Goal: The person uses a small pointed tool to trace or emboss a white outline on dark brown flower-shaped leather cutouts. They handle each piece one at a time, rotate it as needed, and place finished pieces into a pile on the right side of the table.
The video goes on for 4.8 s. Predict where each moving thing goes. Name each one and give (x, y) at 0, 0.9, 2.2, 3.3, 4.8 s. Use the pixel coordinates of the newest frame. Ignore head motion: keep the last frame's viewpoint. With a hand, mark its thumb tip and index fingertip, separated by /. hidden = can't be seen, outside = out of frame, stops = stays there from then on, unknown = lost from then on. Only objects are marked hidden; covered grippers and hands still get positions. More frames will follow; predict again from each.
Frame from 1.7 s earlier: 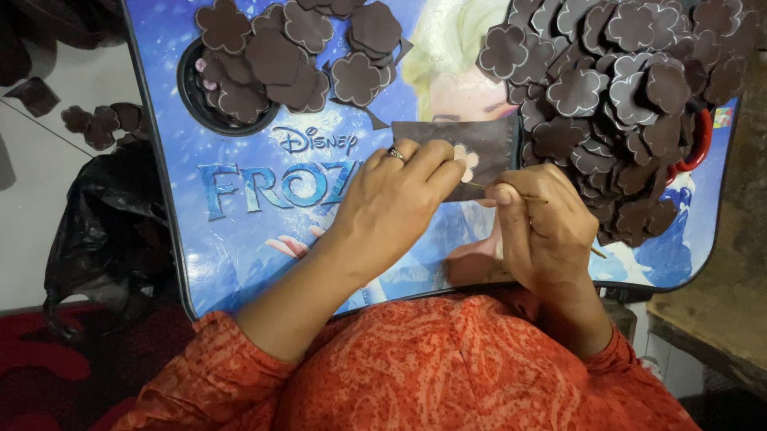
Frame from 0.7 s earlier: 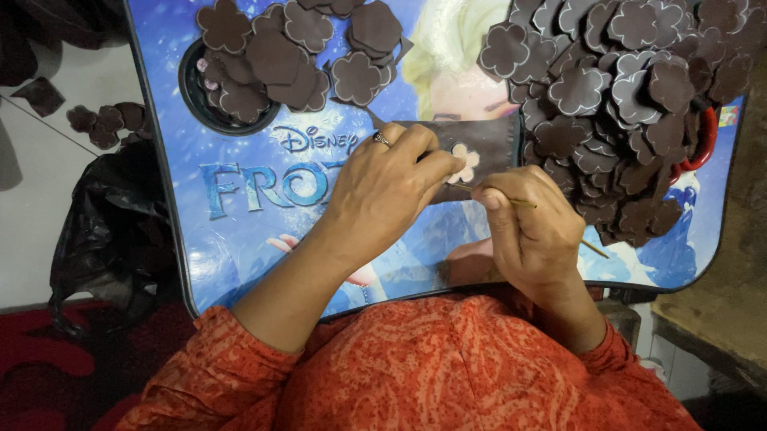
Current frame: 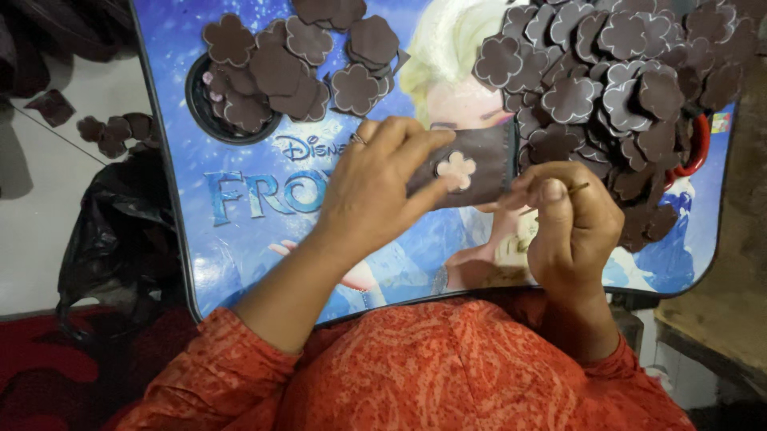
small pink flower template: (455, 170) (427, 126) (437, 140) (451, 135) (528, 145)
thin gold tracing pen: (551, 195) (513, 150) hidden (499, 137) hidden
dark brown leather cutout: (455, 171) (463, 152) outside stops
dark brown leather cutout: (374, 40) (374, 40) (374, 40) (374, 40) (468, 133)
left hand: (449, 181)/(448, 139) (411, 122)/(407, 112) (428, 133)/(428, 120) (403, 74)/(381, 31) (470, 127)/(462, 113)
right hand: (555, 179)/(528, 188) (482, 171)/(505, 140) (588, 144)/(601, 122) (469, 143)/(472, 137) (542, 150)/(547, 142)

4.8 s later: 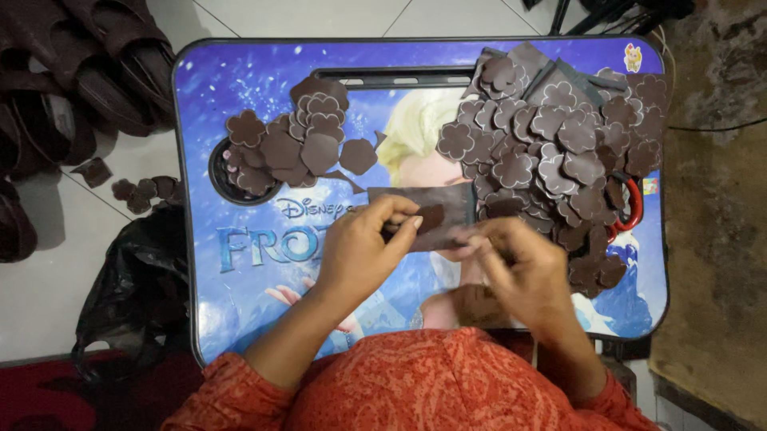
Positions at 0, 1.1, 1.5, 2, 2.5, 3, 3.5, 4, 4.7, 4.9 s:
small pink flower template: (465, 236) (427, 214) (423, 213) stops
thin gold tracing pen: hidden (466, 200) (453, 201) (452, 203) (470, 204) (460, 219) (461, 219) (461, 222) (496, 226) (454, 227)
left hand: (415, 222)/(410, 210) (420, 237)/(411, 200) (404, 225)/(409, 201) (401, 216)/(402, 199) (414, 223)/(410, 202) (414, 221)/(410, 202) (414, 221)/(410, 201) (414, 222)/(410, 200) (420, 249)/(423, 211) (407, 251)/(420, 211)
right hand: (476, 240)/(480, 233) (445, 212)/(444, 209) (436, 208)/(448, 205) (436, 208)/(450, 208) (448, 212)/(456, 201) (438, 225)/(445, 209) (441, 219)/(443, 206) (441, 219)/(442, 205) (486, 214)/(471, 207) (444, 219)/(439, 217)

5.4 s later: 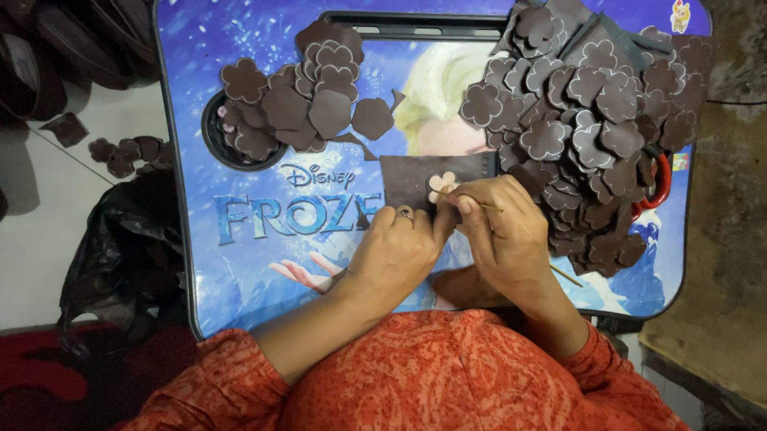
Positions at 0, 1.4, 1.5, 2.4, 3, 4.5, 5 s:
thin gold tracing pen: (473, 201) (478, 194) (483, 192) (485, 189) (496, 197) (492, 208) (484, 216)
left hand: (429, 229)/(439, 204) (427, 231)/(441, 188) (428, 227)/(441, 185) (431, 229)/(442, 192) (429, 223)/(449, 181) (430, 209)/(452, 187) (429, 209)/(453, 187)
right hand: (460, 196)/(454, 193) (463, 185)/(459, 185) (468, 183)/(466, 183) (473, 182)/(469, 184) (486, 187)/(485, 187) (483, 202)/(483, 203) (468, 208)/(469, 210)

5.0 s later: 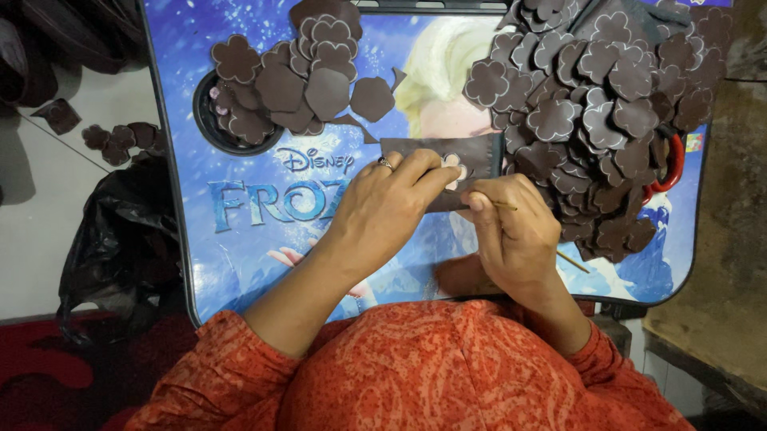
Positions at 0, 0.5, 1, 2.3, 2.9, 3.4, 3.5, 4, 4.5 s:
thin gold tracing pen: (488, 200) (486, 202) (486, 197) (472, 198) (551, 185) (504, 168) (508, 170) (490, 180) (471, 190)
dark brown leather cutout: (453, 172) (453, 172) (453, 172) (448, 175) (452, 178) (455, 185) (455, 185) (560, 125) (637, 114)
left hand: (430, 194)/(455, 170) (432, 192)/(453, 170) (430, 190)/(452, 170) (425, 175)/(448, 139) (447, 198)/(444, 157) (436, 174)/(429, 157) (434, 174)/(427, 157) (426, 178)/(424, 160) (435, 189)/(434, 175)
right hand: (471, 191)/(472, 193) (471, 192)/(472, 194) (471, 190)/(471, 190) (458, 190)/(458, 190) (544, 179)/(525, 177) (498, 177)/(486, 159) (498, 178)/(483, 160) (585, 134)/(595, 119) (447, 196)/(456, 180)

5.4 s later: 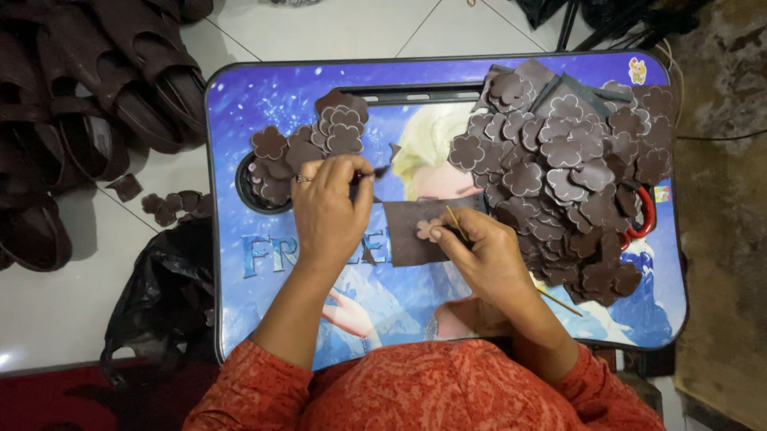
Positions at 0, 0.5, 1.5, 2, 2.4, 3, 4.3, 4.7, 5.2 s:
small pink flower template: (429, 229) (460, 209) (428, 225) stops
thin gold tracing pen: (457, 223) (497, 211) (468, 217) (457, 216) (453, 219) (474, 224) (462, 229) stops
dark brown leather cutout: (363, 187) (429, 220) (424, 226) (420, 227) (419, 227) (427, 228) stops
left hand: (371, 177)/(367, 171) (427, 243)/(421, 190) (422, 246)/(414, 215) (414, 250)/(413, 216) (413, 245)/(409, 215) (419, 240)/(411, 218) (418, 240)/(412, 217) (419, 239)/(413, 218) (418, 239)/(419, 215)
right hand: (437, 233)/(441, 225) (472, 207)/(468, 192) (441, 220)/(446, 213) (435, 221)/(442, 218) (433, 224)/(442, 220) (451, 237)/(456, 218) (441, 244)/(443, 217) stops

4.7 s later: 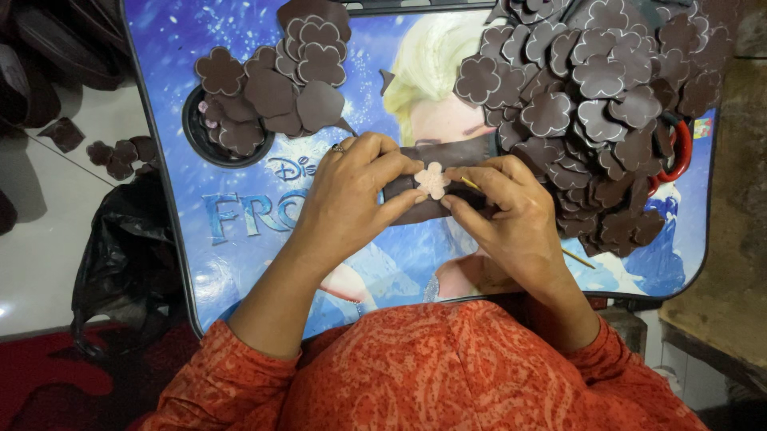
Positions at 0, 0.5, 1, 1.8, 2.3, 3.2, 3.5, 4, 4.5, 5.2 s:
thin gold tracing pen: (472, 184) (470, 185) (512, 194) (444, 198) (444, 195) (469, 183) (452, 181) (461, 180) (462, 181) (473, 186)
left hand: (422, 196)/(415, 170) (421, 197)/(423, 168) (410, 224)/(428, 179) (411, 221)/(416, 199) (407, 226)/(418, 191) (403, 231)/(414, 181) (403, 235)/(413, 192) (403, 226)/(415, 180) (406, 225)/(417, 182) (400, 225)/(419, 174)
right hand: (449, 201)/(451, 171) (449, 200)/(452, 170) (500, 177)/(475, 166) (422, 188)/(420, 185) (427, 191)/(424, 190) (448, 168)/(437, 173) (437, 170)/(430, 172) (440, 172)/(435, 174) (445, 171)/(440, 173) (455, 174)/(454, 181)

